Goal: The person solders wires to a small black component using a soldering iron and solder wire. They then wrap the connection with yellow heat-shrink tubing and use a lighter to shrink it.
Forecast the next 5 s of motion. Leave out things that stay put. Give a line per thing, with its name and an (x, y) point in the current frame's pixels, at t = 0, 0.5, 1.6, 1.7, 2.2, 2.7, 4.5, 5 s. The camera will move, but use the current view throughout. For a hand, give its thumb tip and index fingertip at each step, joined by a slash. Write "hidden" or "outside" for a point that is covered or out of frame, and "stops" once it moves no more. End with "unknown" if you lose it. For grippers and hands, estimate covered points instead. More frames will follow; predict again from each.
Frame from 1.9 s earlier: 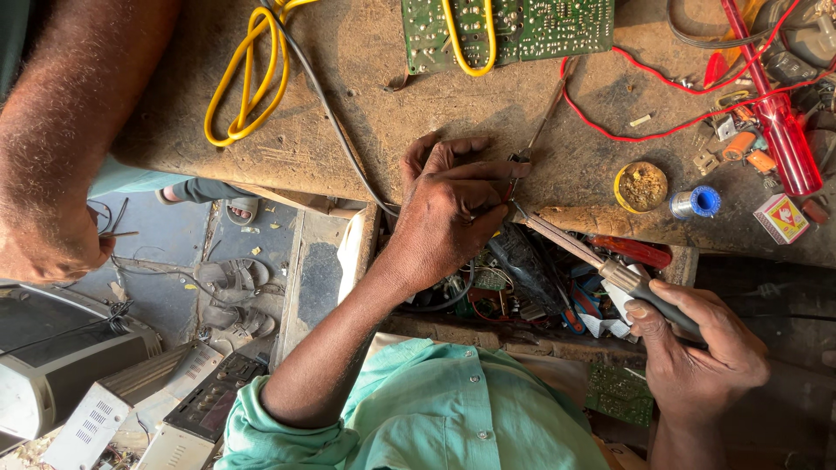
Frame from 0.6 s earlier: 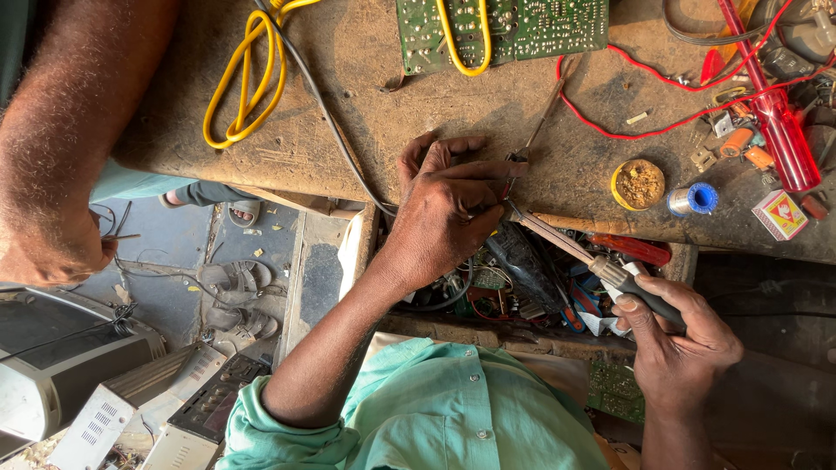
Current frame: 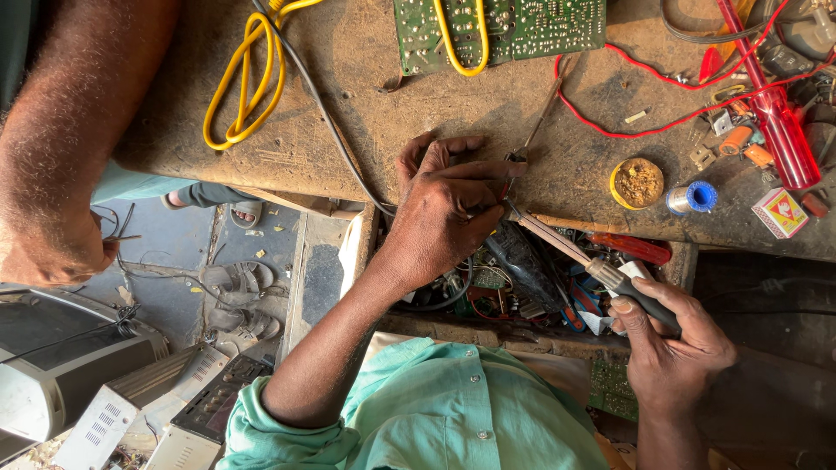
soldering iron with dark grey handle: (602, 272) (600, 273) (600, 272) (600, 271) (598, 278) (650, 277) hidden outside
small black component with metal rod: (517, 155) (516, 155) (515, 153) (515, 152) (517, 159) (522, 157) (574, 198) (520, 159)
left hand: (500, 215)/(490, 216) (499, 215)/(492, 212) (497, 213)/(487, 214) (497, 212)/(488, 212) (498, 216)/(499, 204) (501, 216)/(499, 206) (549, 247)/(553, 241) (505, 221)/(507, 208)
right hand: (624, 300)/(642, 282) (623, 302)/(640, 285) (620, 299)/(636, 282) (620, 298)/(634, 285) (623, 298)/(633, 288) (672, 308)/(682, 299) unknown

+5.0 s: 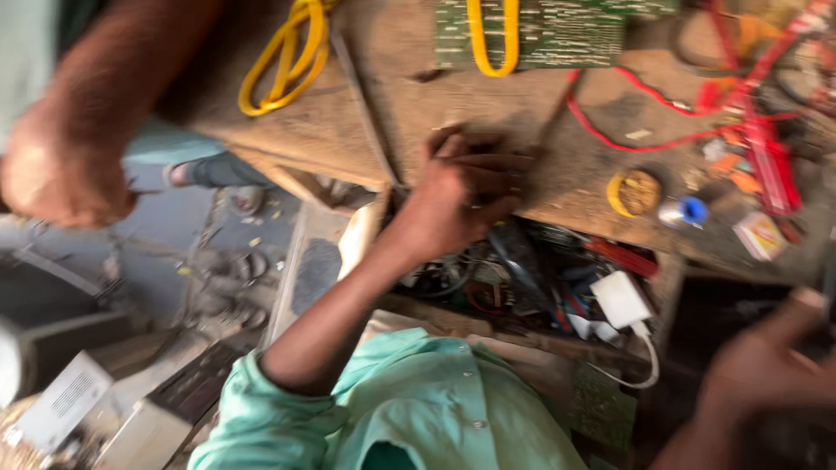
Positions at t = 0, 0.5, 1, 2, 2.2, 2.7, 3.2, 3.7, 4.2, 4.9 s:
yellow tapered plastic sleeve: hidden (465, 230) (452, 244) (451, 270) (452, 271) (460, 270) (474, 238) (443, 226) (447, 222) (450, 223)
small black component with metal rod: (533, 154) (527, 165) (529, 177) (569, 245) (569, 244) (574, 239) (591, 194) (555, 178) (562, 181) (565, 183)
left hand: (513, 212)/(516, 200) (495, 219)/(478, 173) (496, 241)/(494, 200) (505, 265)/(501, 248) (504, 266)/(500, 253) (502, 269)/(503, 250) (433, 276)/(440, 245) (400, 266)/(402, 233) (400, 258)/(399, 237) (390, 262)/(394, 248)
right hand: (796, 299)/(812, 290) (567, 181)/(542, 150) (543, 181)/(523, 153) (573, 250)/(581, 231) (571, 253)/(582, 228) (582, 247)/(597, 215) (602, 205)/(590, 179) (586, 186)/(549, 170) (571, 196)/(555, 168) (574, 200)/(542, 182)

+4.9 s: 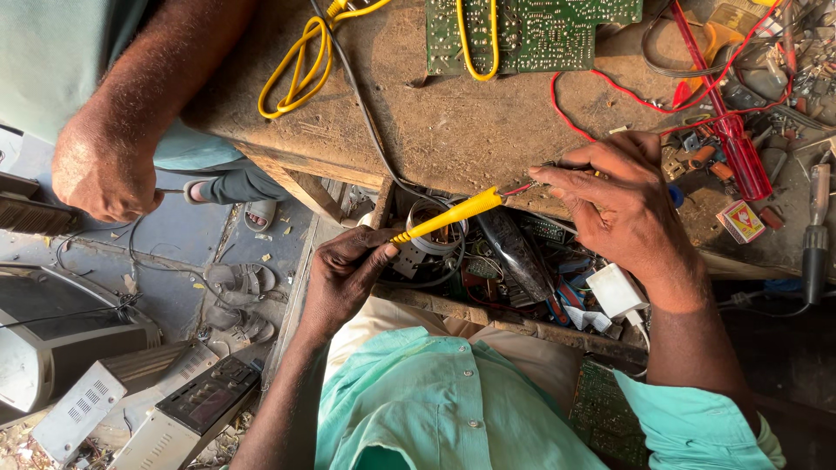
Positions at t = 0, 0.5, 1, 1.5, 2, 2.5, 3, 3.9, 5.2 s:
yellow tapered plastic sleeve: (451, 215) (444, 212) (440, 209) (446, 206) (448, 204) (446, 204) (444, 205) (440, 206) (472, 225)
small black component with metal rod: (555, 172) (549, 168) (520, 171) (530, 166) (533, 162) (528, 165) (519, 177) (526, 184) (572, 210)
left hand: (394, 251)/(398, 240) (381, 242)/(393, 234) (381, 242)/(391, 235) (391, 240)/(398, 230) (390, 241)/(397, 230) (391, 241)/(393, 233) (387, 233)/(388, 222) (381, 232)/(386, 221) (471, 241)/(479, 204)
right hand: (564, 189)/(534, 171) (562, 190)/(526, 170) (519, 189)/(493, 169) (505, 188)/(497, 173) (508, 185)/(501, 177) (505, 180)/(483, 173) (496, 203)/(481, 172) (535, 191)/(514, 173) (536, 233)/(524, 209)

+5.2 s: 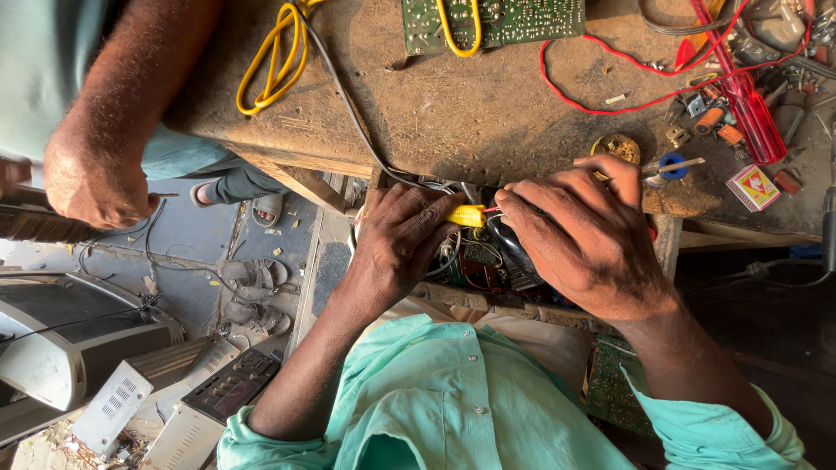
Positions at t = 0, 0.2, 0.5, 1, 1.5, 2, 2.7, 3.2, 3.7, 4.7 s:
yellow tapered plastic sleeve: (455, 215) (456, 218) (454, 218) (460, 206) (454, 187) (447, 199) (473, 180) (477, 182) (453, 188) (473, 230)
small black component with metal rod: (555, 196) (556, 199) (556, 205) (540, 194) (519, 142) (540, 131) (529, 116) (534, 123) (513, 153) (540, 225)
left hand: (455, 232)/(460, 193) (457, 234)/(460, 198) (457, 237)/(457, 200) (463, 227)/(461, 179) (445, 223)/(432, 168) (408, 230)/(410, 214) (418, 246)/(415, 246) (447, 222)/(444, 192) (415, 219)/(417, 195) (467, 252)/(467, 214)
right hand: (520, 221)/(504, 197) (515, 219)/(504, 196) (508, 222)/(504, 201) (521, 205)/(485, 182) (504, 174)/(479, 158) (461, 200)/(443, 184) (464, 189)/(457, 177) (490, 192)/(476, 157) (520, 157)/(508, 137) (543, 244)/(532, 222)

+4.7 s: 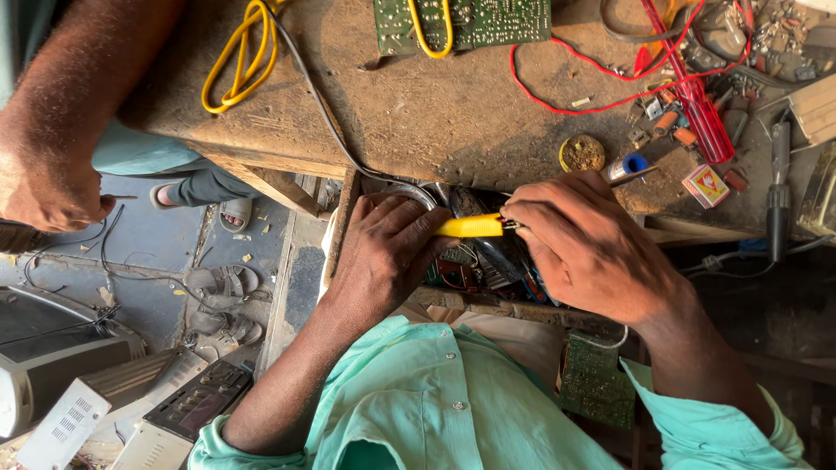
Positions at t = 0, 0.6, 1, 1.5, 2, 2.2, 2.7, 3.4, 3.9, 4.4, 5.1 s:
yellow tapered plastic sleeve: (455, 227) (480, 251) (459, 239) (472, 250) (480, 256) (485, 263) (487, 249) (473, 250) (474, 249) (473, 262) (516, 256)
small black component with metal rod: (520, 219) (553, 258) (568, 248) (564, 259) (560, 270) (571, 270) (557, 243) (546, 250) (537, 253) (569, 260) (615, 270)
left hand: (450, 249)/(448, 211) (437, 264)/(469, 226) (441, 259)/(455, 217) (470, 273)/(486, 227) (478, 281)/(489, 238) (476, 283)/(492, 242) (454, 269)/(459, 234) (443, 267)/(445, 239) (453, 265)/(459, 229) (495, 287)/(525, 249) (443, 288)/(459, 243)
right hand: (523, 238)/(512, 216) (531, 270)/(540, 259) (547, 261)/(552, 245) (522, 256)/(521, 241) (544, 265)/(547, 256) (549, 264)/(552, 257) (559, 249)/(562, 234) (541, 261)/(547, 240) (535, 258)/(535, 246) (540, 268)/(541, 262) (600, 261)/(602, 249)

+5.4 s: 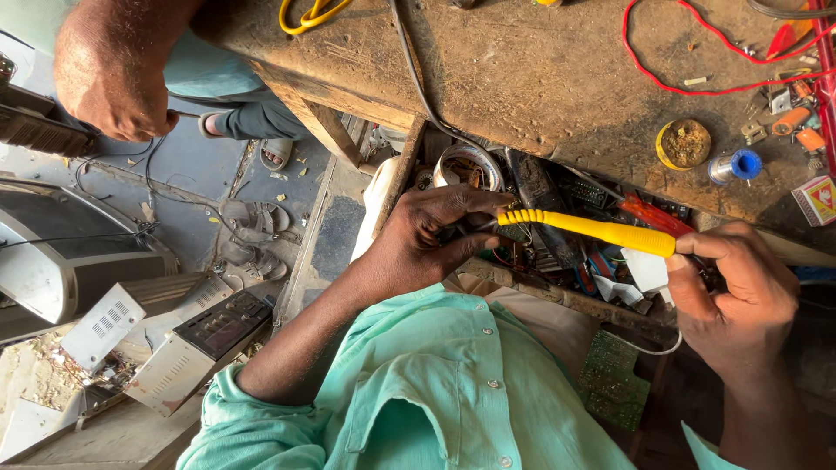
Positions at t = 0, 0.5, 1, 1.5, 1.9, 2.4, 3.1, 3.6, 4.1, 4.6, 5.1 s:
yellow tapered plastic sleeve: (590, 228) (596, 226) (583, 247) (549, 253) (561, 271) (542, 248) (525, 206) (532, 203) (550, 223) (552, 231) (567, 248)
small black component with metal rod: (703, 265) (705, 260) (694, 284) (661, 288) (632, 293) hidden hidden hidden (657, 278) (648, 279) (638, 284)
left hand: (494, 245)/(506, 204) (495, 233)/(502, 219) (478, 245)/(493, 222) (584, 291)/(617, 234) (565, 303)/(618, 265) (599, 297)/(617, 262) (595, 282)/(614, 252) (595, 272)/(620, 216) (593, 272)/(607, 208) (550, 279)/(605, 226) (555, 275)/(599, 198)
right hand: (674, 249)/(685, 241) (679, 251)/(681, 253) (665, 267)/(673, 259) (624, 275)/(636, 271) (626, 290)/(637, 279) (617, 283)/(628, 263) (614, 277)/(621, 263) (617, 274)/(615, 264) (629, 268)/(637, 251) (619, 270)/(631, 247) (597, 277)/(616, 241)

